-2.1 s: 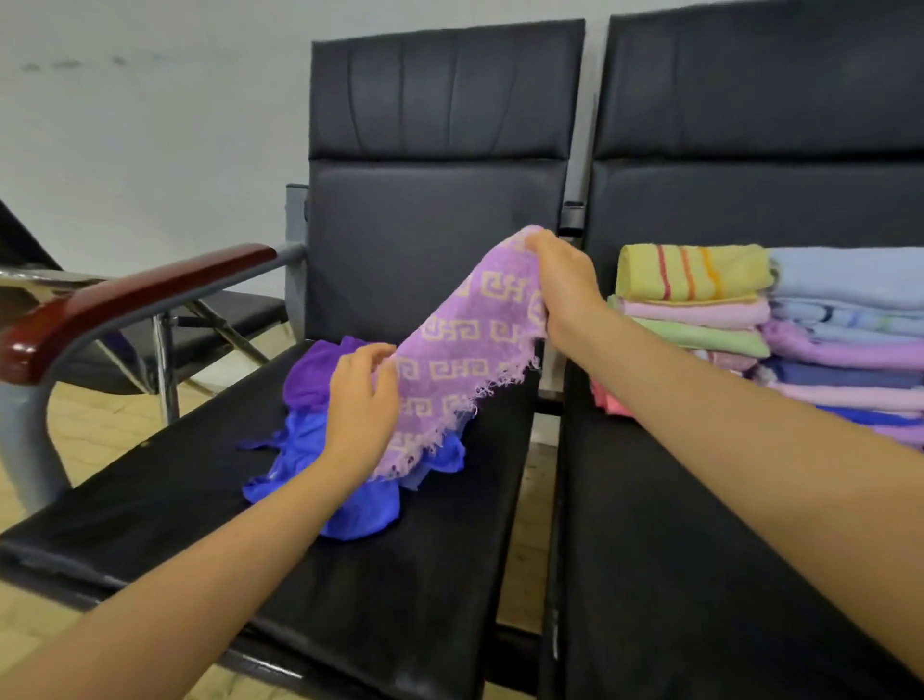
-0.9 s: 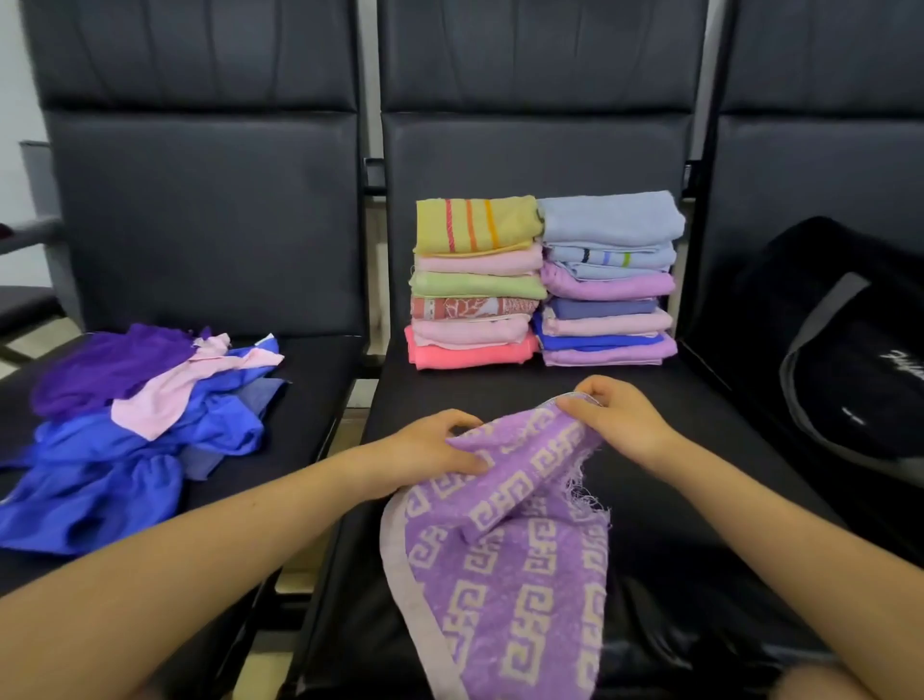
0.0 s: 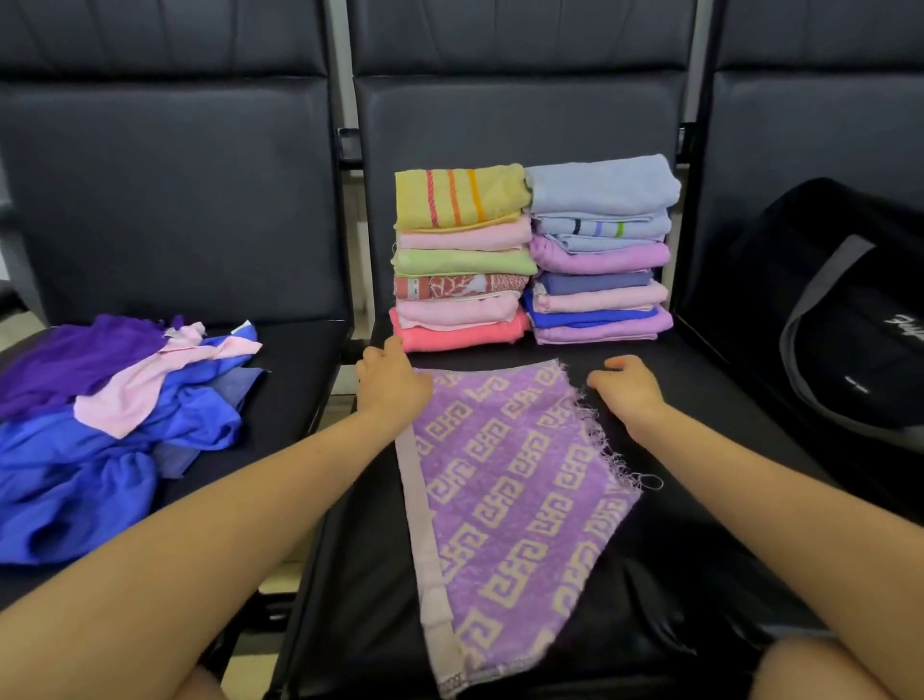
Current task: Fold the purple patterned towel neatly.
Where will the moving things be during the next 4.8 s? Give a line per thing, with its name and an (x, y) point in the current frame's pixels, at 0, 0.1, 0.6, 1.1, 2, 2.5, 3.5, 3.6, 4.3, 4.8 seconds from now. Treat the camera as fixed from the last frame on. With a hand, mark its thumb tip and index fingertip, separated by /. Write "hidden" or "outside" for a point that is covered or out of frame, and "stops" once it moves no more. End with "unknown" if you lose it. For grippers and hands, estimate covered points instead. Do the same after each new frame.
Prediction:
purple patterned towel: (505, 505) (511, 504) (511, 504) (488, 464) (515, 474) (556, 515) (549, 465) (539, 467) (540, 474) (552, 486)
left hand: (421, 372)/(401, 341) (444, 386)/(433, 348) (577, 626)/(571, 566) (453, 491)/(482, 504) (451, 470)/(451, 473) (465, 445)/(472, 452) (492, 476)/(496, 430) (494, 477)/(496, 432) (460, 415)/(468, 416) (484, 459)/(471, 404)
right hand: (589, 377)/(605, 362) (587, 390)/(598, 372) (599, 500)/(629, 508) (556, 453)/(545, 454) (580, 414)/(573, 430) (605, 442)/(628, 464) (582, 448)/(612, 410) (563, 486)/(564, 447) (572, 427)/(574, 427) (600, 493)/(663, 496)

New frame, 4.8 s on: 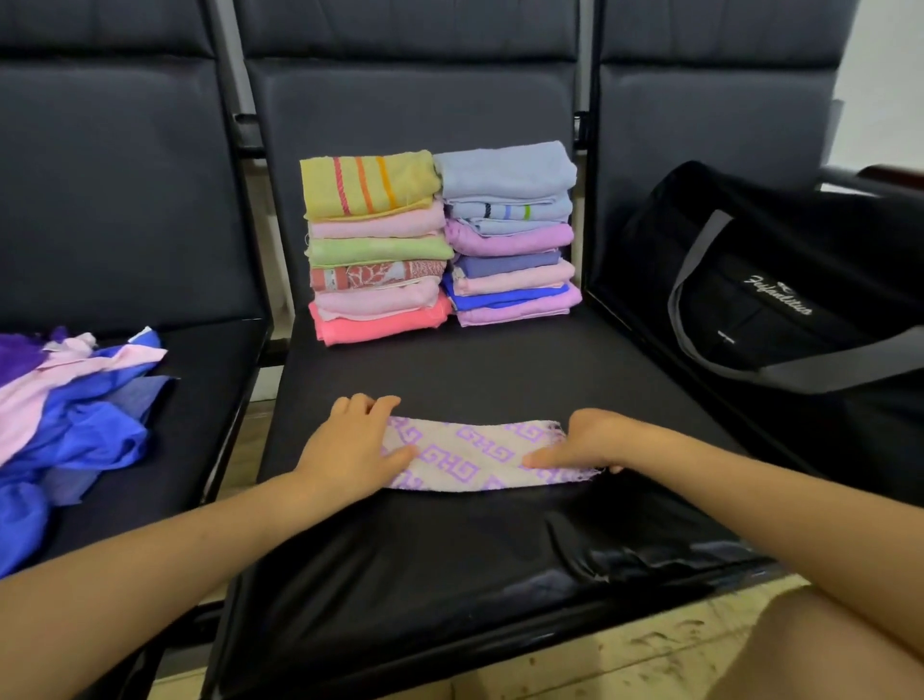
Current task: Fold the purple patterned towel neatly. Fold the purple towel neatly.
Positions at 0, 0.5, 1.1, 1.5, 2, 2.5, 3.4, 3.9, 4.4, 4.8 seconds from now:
purple patterned towel: (476, 455) (465, 432) (448, 420) (405, 434) (400, 388) (389, 361) (385, 391) stops
plain dark purple towel: (19, 354) (19, 354) (19, 354) (19, 354) (19, 354) (19, 354) (19, 354) outside outside (446, 377)
left hand: (415, 441)/(398, 390) (395, 389)/(418, 368) (369, 401)/(377, 397) (345, 383)/(348, 409) (356, 392)/(353, 366) (350, 367)/(346, 353) outside outside outside (384, 255)/(408, 264)
right hand: (524, 457)/(578, 453) (535, 434)/(548, 431) (498, 373)/(498, 367) (422, 397)/(414, 405) (434, 388)/(433, 392) (425, 348)/(441, 342) outside outside outside (467, 216)/(459, 216)

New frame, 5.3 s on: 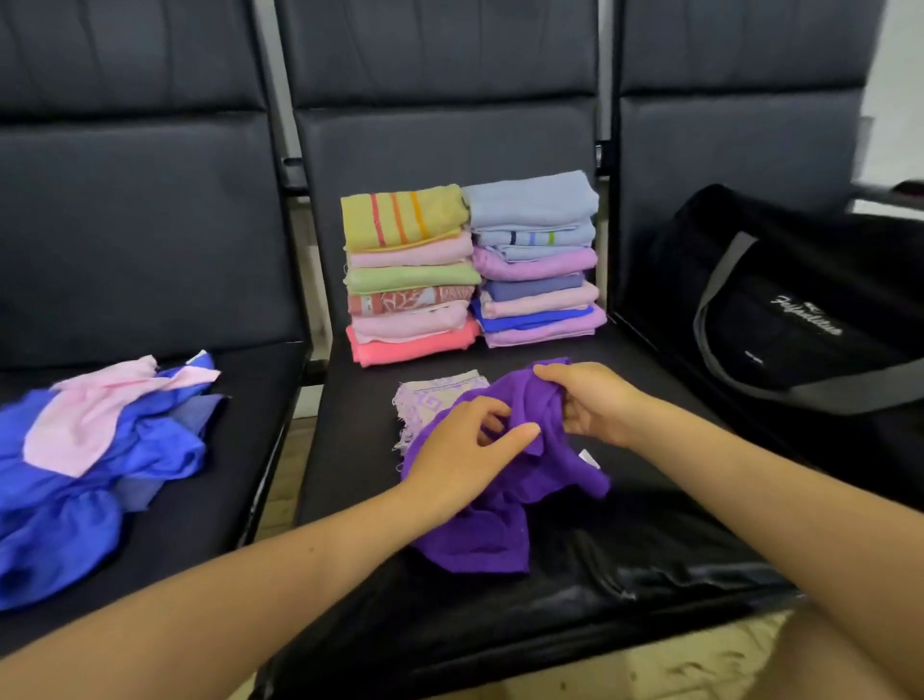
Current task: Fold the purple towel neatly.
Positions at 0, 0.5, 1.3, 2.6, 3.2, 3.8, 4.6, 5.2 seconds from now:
plain dark purple towel: (513, 476) (478, 451) (526, 424) (505, 483) (519, 472) (524, 464) (517, 470) (509, 440)
left hand: (534, 424)/(518, 415) (417, 341)/(437, 344) (416, 337)/(425, 370) (399, 345)/(402, 357) (520, 494)/(513, 482) (521, 577)/(512, 529) (524, 597)/(505, 568) (478, 466)/(483, 476)
right hand: (530, 374)/(522, 383) (507, 385)/(509, 391) (610, 284)/(581, 293) (601, 346)/(597, 323) (620, 429)/(626, 417) (660, 472)/(700, 492) (556, 557)/(557, 543) (512, 531)/(530, 495)

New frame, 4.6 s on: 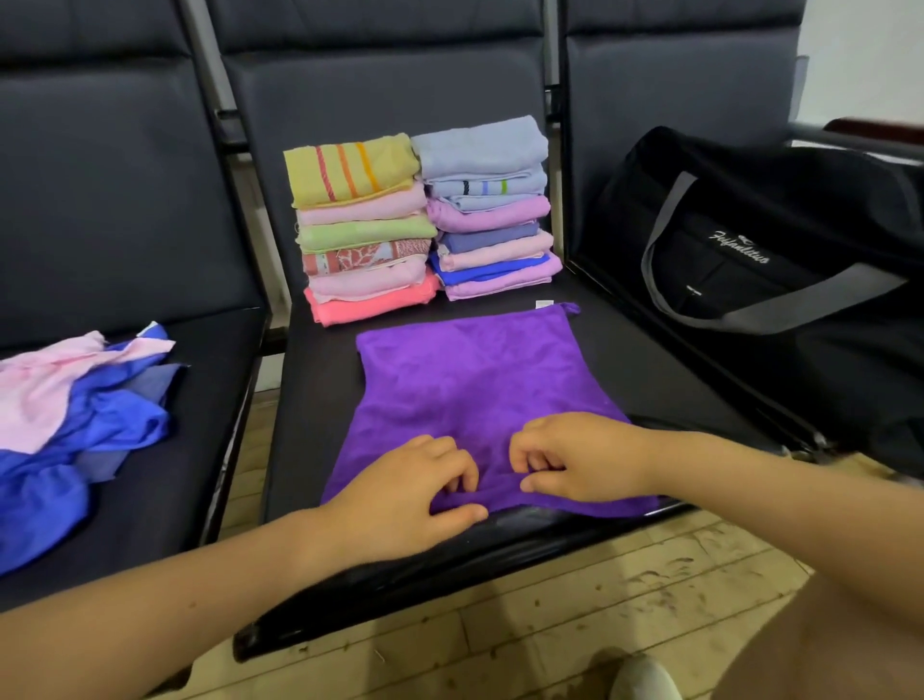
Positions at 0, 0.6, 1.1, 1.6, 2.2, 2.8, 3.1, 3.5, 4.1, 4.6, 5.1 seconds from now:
plain dark purple towel: (476, 404) (470, 381) (481, 383) (488, 374) (479, 360) (476, 362) (482, 365) (487, 362) (451, 363) stops
left hand: (487, 514)/(471, 493) (442, 408)/(448, 416) (382, 387)/(380, 405) (363, 327)/(380, 339) (354, 317)/(367, 339) (384, 360)/(359, 343) (377, 357)/(367, 332) (382, 360)/(375, 332) (373, 367)/(373, 346) (384, 376)/(382, 357) (372, 366)/(379, 356)
right hand: (517, 480)/(518, 469) (476, 463)/(492, 429) (571, 365)/(569, 378) (588, 326)/(588, 340) (549, 288)/(559, 286) (550, 344)/(579, 349) (582, 349)/(590, 359) (581, 342)/(616, 354) (488, 299)/(494, 306) (484, 350)/(507, 360) (480, 325)/(486, 325)

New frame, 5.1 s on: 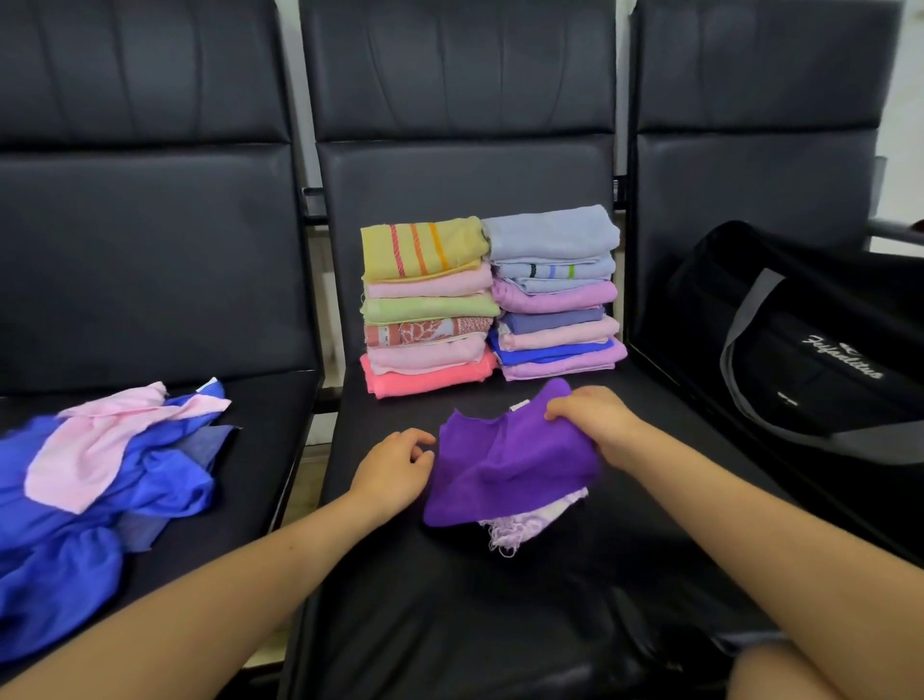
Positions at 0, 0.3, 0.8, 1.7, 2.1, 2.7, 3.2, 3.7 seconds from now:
plain dark purple towel: (508, 459) (470, 473) (473, 461) (494, 433) (448, 395) (535, 488) (426, 390) (420, 411)
left hand: (424, 448)/(432, 436) (406, 431)/(424, 441) (440, 434)/(448, 406) (449, 382)/(474, 400) (406, 360)/(419, 365) (508, 509)/(502, 511) (381, 405)/(374, 374) (347, 413)/(354, 404)
right hand: (545, 416)/(549, 415) (467, 394)/(462, 414) (486, 451)/(512, 470) (491, 401)/(480, 405) (469, 439)/(466, 435) (564, 468)/(570, 464) (461, 400)/(470, 389) (476, 388)/(494, 359)

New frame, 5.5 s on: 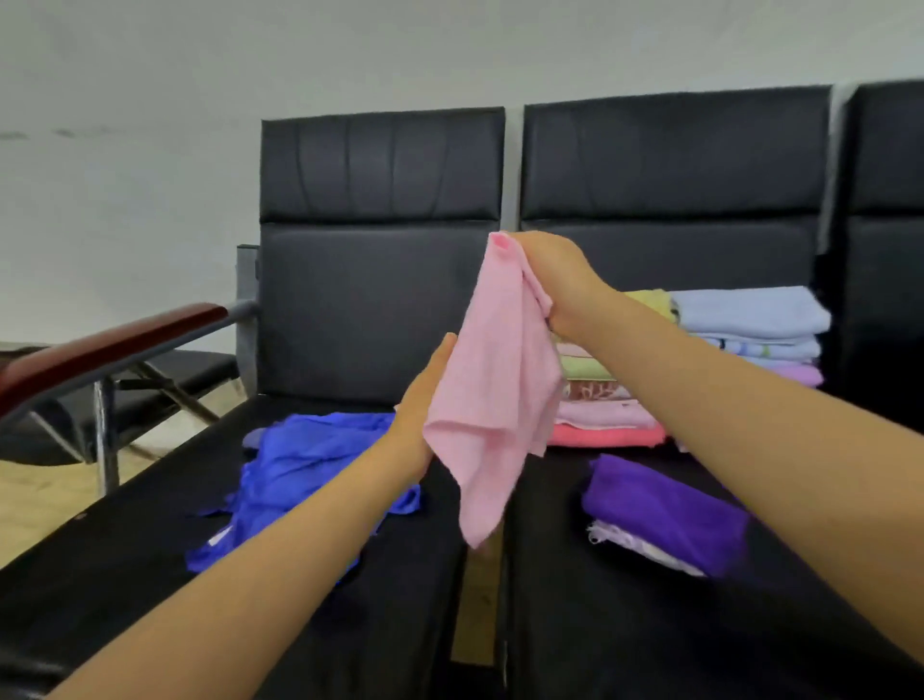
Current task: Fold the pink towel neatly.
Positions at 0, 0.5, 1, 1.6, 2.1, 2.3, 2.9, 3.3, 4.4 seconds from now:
light pink towel: hidden (690, 594) (769, 634) (758, 616) (798, 606) (794, 583) (734, 610) (714, 598) (718, 570)

